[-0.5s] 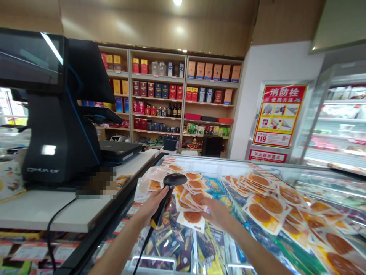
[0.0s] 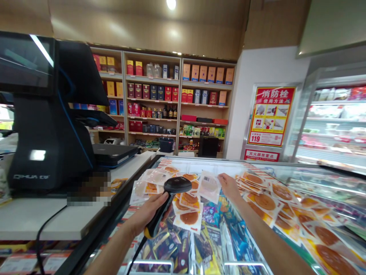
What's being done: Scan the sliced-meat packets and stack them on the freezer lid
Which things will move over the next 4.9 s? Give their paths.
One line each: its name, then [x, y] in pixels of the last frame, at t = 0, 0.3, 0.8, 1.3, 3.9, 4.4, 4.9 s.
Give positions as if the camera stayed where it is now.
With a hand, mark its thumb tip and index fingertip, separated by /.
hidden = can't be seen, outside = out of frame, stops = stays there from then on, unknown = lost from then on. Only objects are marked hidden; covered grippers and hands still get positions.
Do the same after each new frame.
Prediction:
black and yellow barcode scanner: [166, 202] [171, 201] [165, 195] [200, 194] [132, 225] [177, 208] [188, 198]
sliced-meat packet: [209, 186] [211, 186] [262, 164] hidden hidden hidden hidden
left hand: [170, 193]/[171, 207] [176, 193]/[176, 207] [169, 188]/[170, 200] [201, 189]/[202, 188] [134, 210]/[140, 219] [178, 199]/[178, 197] [183, 200]/[180, 192]
right hand: [219, 176]/[216, 178] [222, 175]/[218, 178] [264, 166]/[261, 165] [218, 185]/[211, 185] unknown

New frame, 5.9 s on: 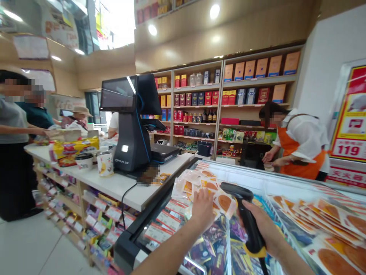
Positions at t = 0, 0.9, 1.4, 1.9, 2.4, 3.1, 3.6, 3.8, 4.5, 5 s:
black and yellow barcode scanner: [246, 215] [252, 212] [220, 213] [218, 218] [258, 204] [265, 206] [261, 208] [257, 206] [246, 209] [220, 215]
sliced-meat packet: hidden hidden [180, 183] [177, 188] [175, 200] [166, 216] stops
sliced-meat packet: hidden hidden hidden hidden hidden hidden hidden hidden [208, 195] [177, 182]
left hand: [218, 216]/[214, 195] [232, 222]/[231, 207] [173, 174]/[176, 177] [172, 180]/[174, 183] [172, 189]/[174, 193] [204, 209]/[193, 188] [213, 194]/[199, 181] [219, 190]/[206, 178] [204, 202]/[207, 202] [175, 183]/[177, 183]
right hand: [242, 202]/[239, 214] [246, 200]/[243, 211] [218, 198]/[215, 212] [213, 203]/[212, 220] [253, 193]/[249, 201] [257, 194]/[257, 204] [255, 196]/[253, 205] [252, 197]/[251, 207] [240, 195]/[239, 206] [216, 200]/[214, 215]

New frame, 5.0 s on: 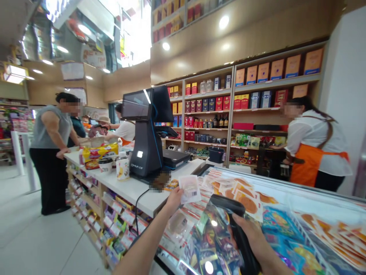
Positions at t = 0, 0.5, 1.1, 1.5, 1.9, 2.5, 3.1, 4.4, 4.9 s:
black and yellow barcode scanner: [237, 229] [249, 219] [262, 210] [276, 211] [284, 214] [253, 223] [244, 233] [272, 215] [317, 219]
sliced-meat packet: [189, 189] [191, 192] [183, 212] [183, 212] [183, 212] hidden hidden hidden hidden
sliced-meat packet: hidden hidden hidden hidden hidden [200, 189] [196, 188] hidden [180, 215]
left hand: [187, 189]/[189, 189] [186, 191]/[190, 192] [175, 212]/[172, 215] [220, 204]/[219, 195] unknown

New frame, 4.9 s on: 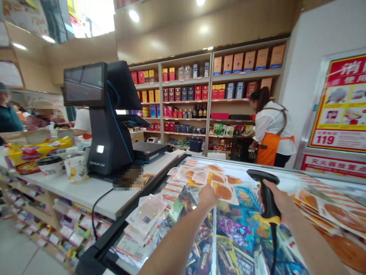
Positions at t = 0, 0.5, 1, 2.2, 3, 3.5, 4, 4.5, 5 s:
black and yellow barcode scanner: [267, 195] [268, 195] [254, 194] [218, 211] [265, 197] [263, 195] [237, 201] [218, 218] [222, 213]
sliced-meat packet: [225, 192] [231, 196] [203, 183] [147, 206] [159, 217] stops
sliced-meat packet: hidden hidden hidden hidden [216, 180] [217, 179] [191, 178] [172, 185] [173, 190]
left hand: [219, 196]/[211, 190] [230, 206]/[230, 194] [193, 181]/[196, 185] [142, 201]/[144, 206] [206, 190]/[207, 183] [224, 187]/[224, 187] [182, 169]/[182, 169] [166, 174]/[167, 175] [166, 178]/[169, 181]
right hand: [259, 181]/[259, 188] [262, 182]/[260, 188] [248, 182]/[247, 191] [211, 194]/[209, 207] [259, 185]/[259, 192] [258, 182]/[256, 190] [232, 186]/[230, 197] [211, 198]/[209, 215] [216, 195]/[213, 210]

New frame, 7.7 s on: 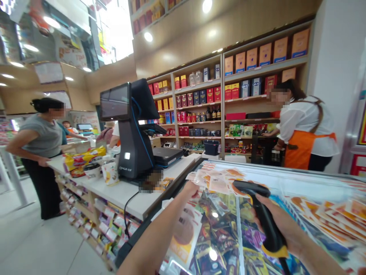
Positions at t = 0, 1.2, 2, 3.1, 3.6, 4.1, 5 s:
black and yellow barcode scanner: [262, 213] [241, 227] [241, 227] [266, 210] [261, 212] [249, 218] [235, 236]
sliced-meat packet: hidden [193, 189] [185, 191] [189, 228] stops
sliced-meat packet: hidden hidden hidden hidden [193, 177] [196, 182] [185, 191]
right hand: [253, 198]/[253, 208] [233, 207]/[230, 218] [232, 207]/[230, 220] [258, 196]/[258, 204] [254, 197]/[252, 207] [242, 201]/[241, 212] [226, 214]/[225, 229]

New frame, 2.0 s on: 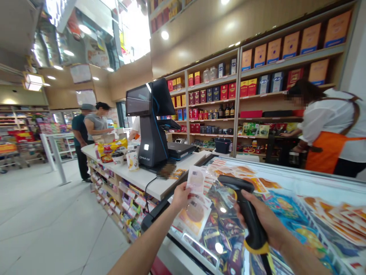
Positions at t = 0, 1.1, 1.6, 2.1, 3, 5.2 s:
black and yellow barcode scanner: [247, 209] [273, 200] [268, 202] [256, 206] [241, 217] [261, 201]
sliced-meat packet: [196, 180] [200, 211] [200, 211] [200, 211] [200, 211] hidden
sliced-meat packet: hidden hidden [204, 169] [207, 174] [197, 179] [199, 204]
left hand: [191, 190]/[195, 185] [209, 180]/[206, 176] [212, 172]/[209, 169] [203, 172]/[202, 172] [191, 185]/[190, 182] unknown
right hand: [239, 193]/[237, 203] [267, 188]/[266, 195] [263, 189]/[260, 197] [250, 190]/[248, 200] [234, 198]/[232, 211] [256, 187]/[253, 199]

